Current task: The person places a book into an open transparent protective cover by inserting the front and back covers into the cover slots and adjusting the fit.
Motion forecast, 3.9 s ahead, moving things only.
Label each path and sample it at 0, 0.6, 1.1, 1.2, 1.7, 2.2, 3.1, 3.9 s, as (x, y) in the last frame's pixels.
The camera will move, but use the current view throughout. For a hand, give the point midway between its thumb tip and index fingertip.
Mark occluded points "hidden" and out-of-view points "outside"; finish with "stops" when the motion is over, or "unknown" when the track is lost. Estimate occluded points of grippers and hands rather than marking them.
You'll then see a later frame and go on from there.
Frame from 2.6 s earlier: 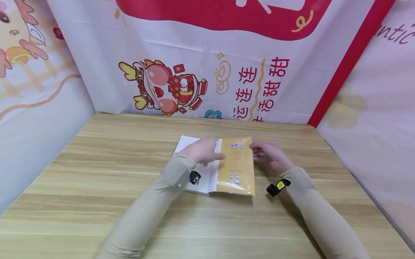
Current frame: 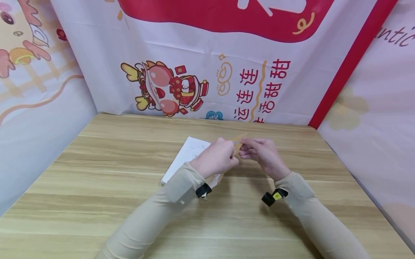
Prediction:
left hand: (228, 161) (226, 160) (223, 156) (223, 154) (220, 148) (203, 152) (194, 156) (182, 160)
right hand: (238, 141) (238, 140) (237, 140) (237, 141) (241, 142) (238, 144) (236, 148) (234, 151)

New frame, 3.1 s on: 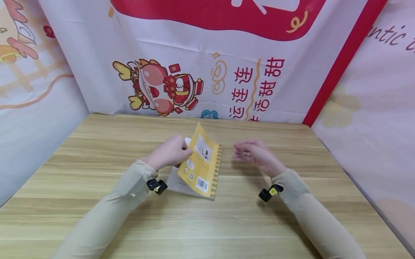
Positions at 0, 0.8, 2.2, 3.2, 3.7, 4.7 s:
left hand: (189, 155) (178, 160) (178, 167) stops
right hand: (232, 147) (229, 150) (225, 153) (225, 156) (225, 153) (226, 153)

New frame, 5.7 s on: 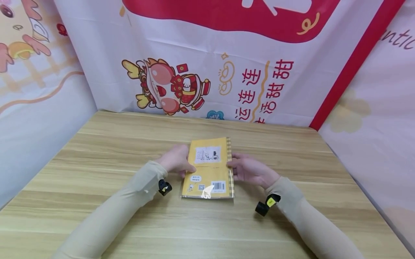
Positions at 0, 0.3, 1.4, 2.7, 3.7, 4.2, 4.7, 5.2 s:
yellow book in clear cover: (208, 168) (209, 167) (218, 159) (221, 149) (218, 152) (218, 153) (219, 152) (219, 144)
left hand: (190, 169) (190, 169) (198, 157) (204, 146) (204, 142) (202, 143) (201, 140) (207, 146)
right hand: (221, 159) (223, 160) (230, 150) (235, 145) (236, 141) stops

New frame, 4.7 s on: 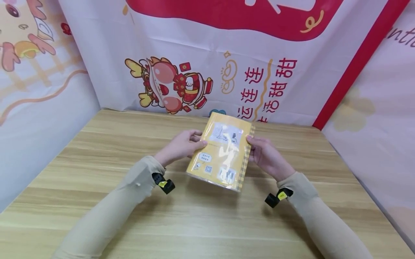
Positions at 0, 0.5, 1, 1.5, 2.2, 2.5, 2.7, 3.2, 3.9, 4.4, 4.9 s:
yellow book in clear cover: (221, 150) (222, 143) (222, 137) (222, 136) (222, 134) (222, 134) (222, 134) (225, 131) (236, 133) (240, 130) (236, 132)
left hand: (203, 139) (210, 145) (218, 155) (213, 148) (213, 144) (212, 144) (213, 143) (213, 140) (217, 141) (221, 140) (221, 139)
right hand: (240, 138) (238, 138) (237, 136) (237, 137) (236, 137) (236, 136) (236, 135) (235, 134) (240, 132) (244, 128) (243, 129)

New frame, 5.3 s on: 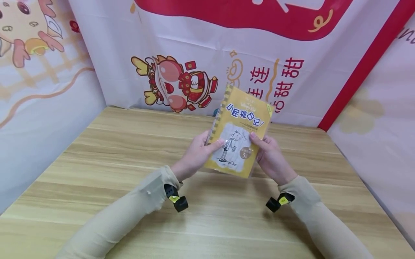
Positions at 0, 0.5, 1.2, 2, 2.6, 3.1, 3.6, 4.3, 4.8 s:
yellow book in clear cover: (238, 132) (234, 138) (230, 144) (228, 152) (226, 157) (223, 162) (220, 165) (218, 168) (219, 170)
left hand: (223, 137) (219, 139) (214, 136) (208, 140) (205, 149) (202, 154) (199, 158) (198, 161) (197, 161)
right hand: (245, 131) (242, 134) (240, 138) (239, 144) (239, 153) (237, 158) (235, 161) stops

